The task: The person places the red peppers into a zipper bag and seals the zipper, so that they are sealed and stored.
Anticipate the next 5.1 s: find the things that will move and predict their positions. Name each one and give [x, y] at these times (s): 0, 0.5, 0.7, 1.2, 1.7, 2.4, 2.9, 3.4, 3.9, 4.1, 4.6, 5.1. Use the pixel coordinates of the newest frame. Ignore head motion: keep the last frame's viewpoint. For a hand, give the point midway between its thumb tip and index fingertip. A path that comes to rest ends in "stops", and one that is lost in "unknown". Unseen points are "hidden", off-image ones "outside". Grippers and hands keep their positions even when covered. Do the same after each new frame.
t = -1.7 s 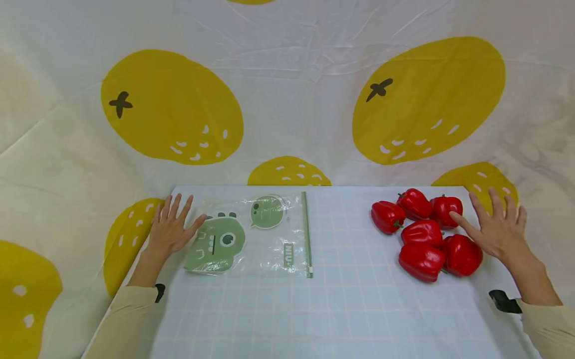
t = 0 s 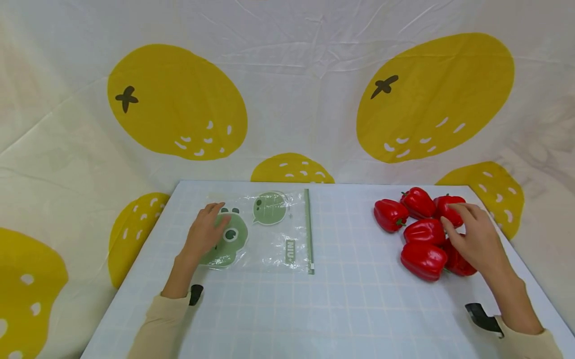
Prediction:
left hand: [223, 211] [242, 210] [250, 210] [264, 210] [276, 211] [295, 215] [305, 219] [311, 224] [307, 223] [305, 225] [305, 227] [306, 230]
right hand: [450, 218] [429, 221] [421, 221] [400, 221] [380, 220] [356, 220] [344, 222] [333, 226] [327, 230] [324, 231] [317, 227] [314, 233]

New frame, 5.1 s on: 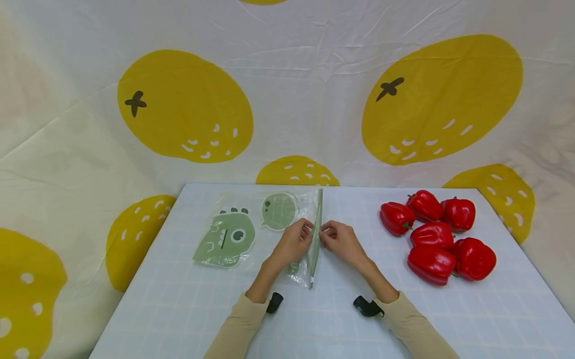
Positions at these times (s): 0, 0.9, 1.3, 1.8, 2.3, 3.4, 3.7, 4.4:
clear zipper bag with green dinosaur print: [261, 232] [269, 223] stops
left hand: [311, 233] [296, 224] [294, 224] [297, 223] [300, 222] stops
right hand: [319, 235] [329, 232] [327, 238] [322, 244] [323, 242] [344, 220] [365, 212] [391, 217]

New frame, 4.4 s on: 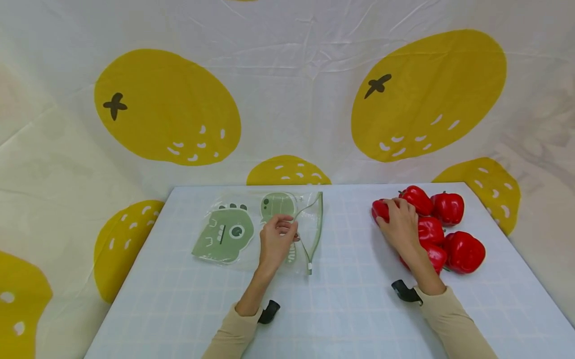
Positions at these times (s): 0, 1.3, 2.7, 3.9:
red bell pepper: [386, 213] [375, 214] [327, 219] [308, 223]
right hand: [383, 215] [378, 212] [330, 217] [313, 219]

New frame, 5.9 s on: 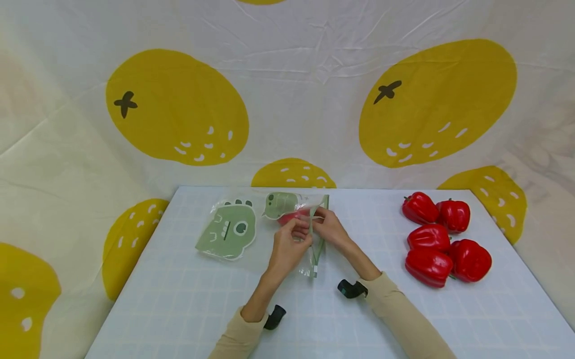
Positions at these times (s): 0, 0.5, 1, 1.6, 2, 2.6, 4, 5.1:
red bell pepper: [429, 266] [429, 266] [429, 266] [429, 266] [429, 266] [429, 266] [427, 264] [408, 252]
right hand: [306, 218] [314, 219] [333, 220] [360, 227] [379, 232] [401, 243] [429, 275] [414, 255]

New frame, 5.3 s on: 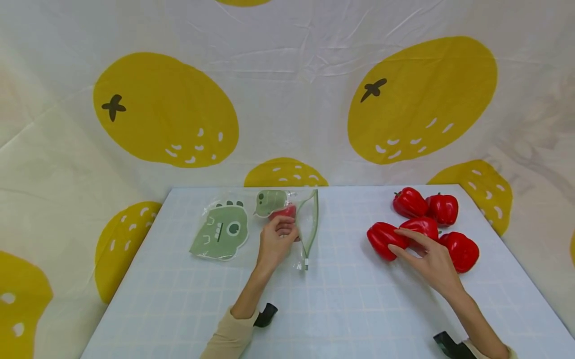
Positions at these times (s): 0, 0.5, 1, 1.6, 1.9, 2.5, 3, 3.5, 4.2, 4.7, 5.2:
red bell pepper: [282, 214] [282, 214] [282, 214] [282, 214] [282, 214] [282, 214] [282, 214] [277, 213] [273, 213] [262, 210] [259, 210]
red bell pepper: [387, 240] [369, 228] [354, 220] [332, 216] [322, 217] [311, 217] [306, 216] [305, 215] [301, 215] [291, 213] [285, 214]
right hand: [396, 243] [380, 228] [365, 219] [341, 214] [330, 214] [316, 213] [310, 211] [309, 208] [306, 212] [302, 214] [300, 214]

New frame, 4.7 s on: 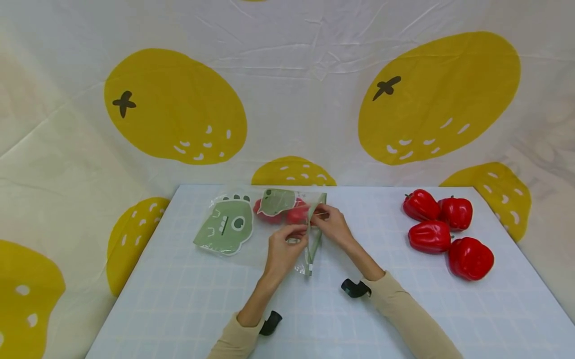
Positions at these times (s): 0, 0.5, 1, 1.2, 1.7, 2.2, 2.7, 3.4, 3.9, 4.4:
right hand: [310, 214] [308, 214] [311, 215] [314, 214] [327, 215] [342, 217] [359, 217] [389, 219] [414, 222] [425, 233]

